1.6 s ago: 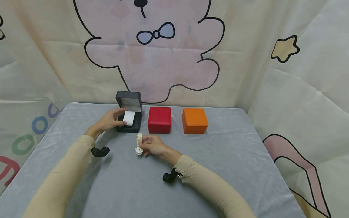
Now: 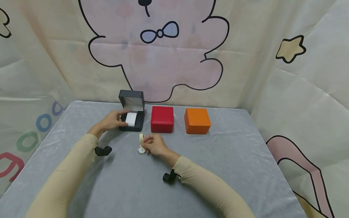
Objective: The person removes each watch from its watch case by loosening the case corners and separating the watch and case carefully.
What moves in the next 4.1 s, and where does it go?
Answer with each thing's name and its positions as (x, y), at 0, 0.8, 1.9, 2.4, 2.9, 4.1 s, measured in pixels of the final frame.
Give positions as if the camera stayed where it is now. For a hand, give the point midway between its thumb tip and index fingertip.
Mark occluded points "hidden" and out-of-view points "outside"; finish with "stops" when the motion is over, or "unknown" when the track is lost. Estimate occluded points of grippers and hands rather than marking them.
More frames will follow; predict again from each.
left hand: (130, 118) (130, 118) (129, 118) (129, 115) (128, 115) (148, 115)
right hand: (144, 145) (146, 146) (146, 146) (150, 144) (155, 140) (177, 131)

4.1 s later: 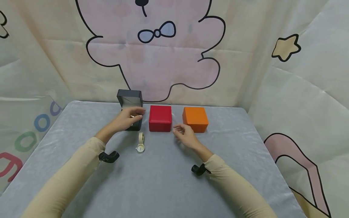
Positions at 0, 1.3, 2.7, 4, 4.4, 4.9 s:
left hand: (145, 114) (156, 112) (157, 115) (157, 111) stops
right hand: (175, 130) (169, 122) stops

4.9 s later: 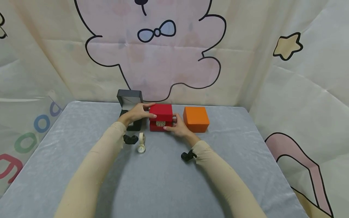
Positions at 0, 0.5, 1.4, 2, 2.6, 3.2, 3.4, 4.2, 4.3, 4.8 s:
left hand: (158, 109) (158, 108) (158, 103) (157, 99) (153, 96) (152, 98) (151, 100) (157, 111) (158, 114) (161, 118)

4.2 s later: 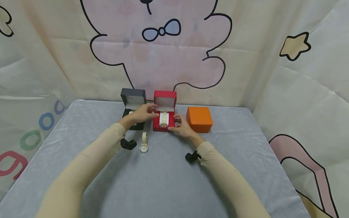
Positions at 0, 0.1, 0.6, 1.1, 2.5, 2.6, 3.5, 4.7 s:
left hand: (161, 111) (162, 113) (164, 117) (164, 118) (164, 119) (165, 119) (165, 117) (164, 111)

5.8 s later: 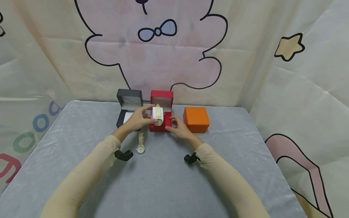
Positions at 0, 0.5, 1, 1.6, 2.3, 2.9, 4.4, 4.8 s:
cream watch with gold case: (159, 116) (161, 119) (162, 123) (164, 129) (166, 130) (165, 131) stops
white watch cushion: (157, 114) (159, 118) (162, 122) (163, 128) (165, 129) (163, 130) stops
left hand: (159, 112) (161, 116) (163, 120) (164, 124) (165, 126) (164, 127) stops
right hand: (169, 123) (171, 121) (166, 121) (163, 129) (161, 130) (161, 131) (162, 133) (162, 134)

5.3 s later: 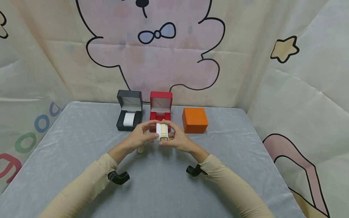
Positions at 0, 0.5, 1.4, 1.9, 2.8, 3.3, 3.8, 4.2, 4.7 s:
cream watch with gold case: (164, 133) (164, 133) (163, 133) (163, 135) (163, 136) (164, 136) (167, 134) (169, 132) (172, 131)
left hand: (162, 129) (162, 129) (160, 129) (160, 130) (158, 130) (159, 131) (159, 131) (158, 128) (156, 125)
right hand: (161, 133) (161, 133) (159, 133) (160, 134) (160, 136) (161, 134) (165, 131) (168, 129) (171, 129)

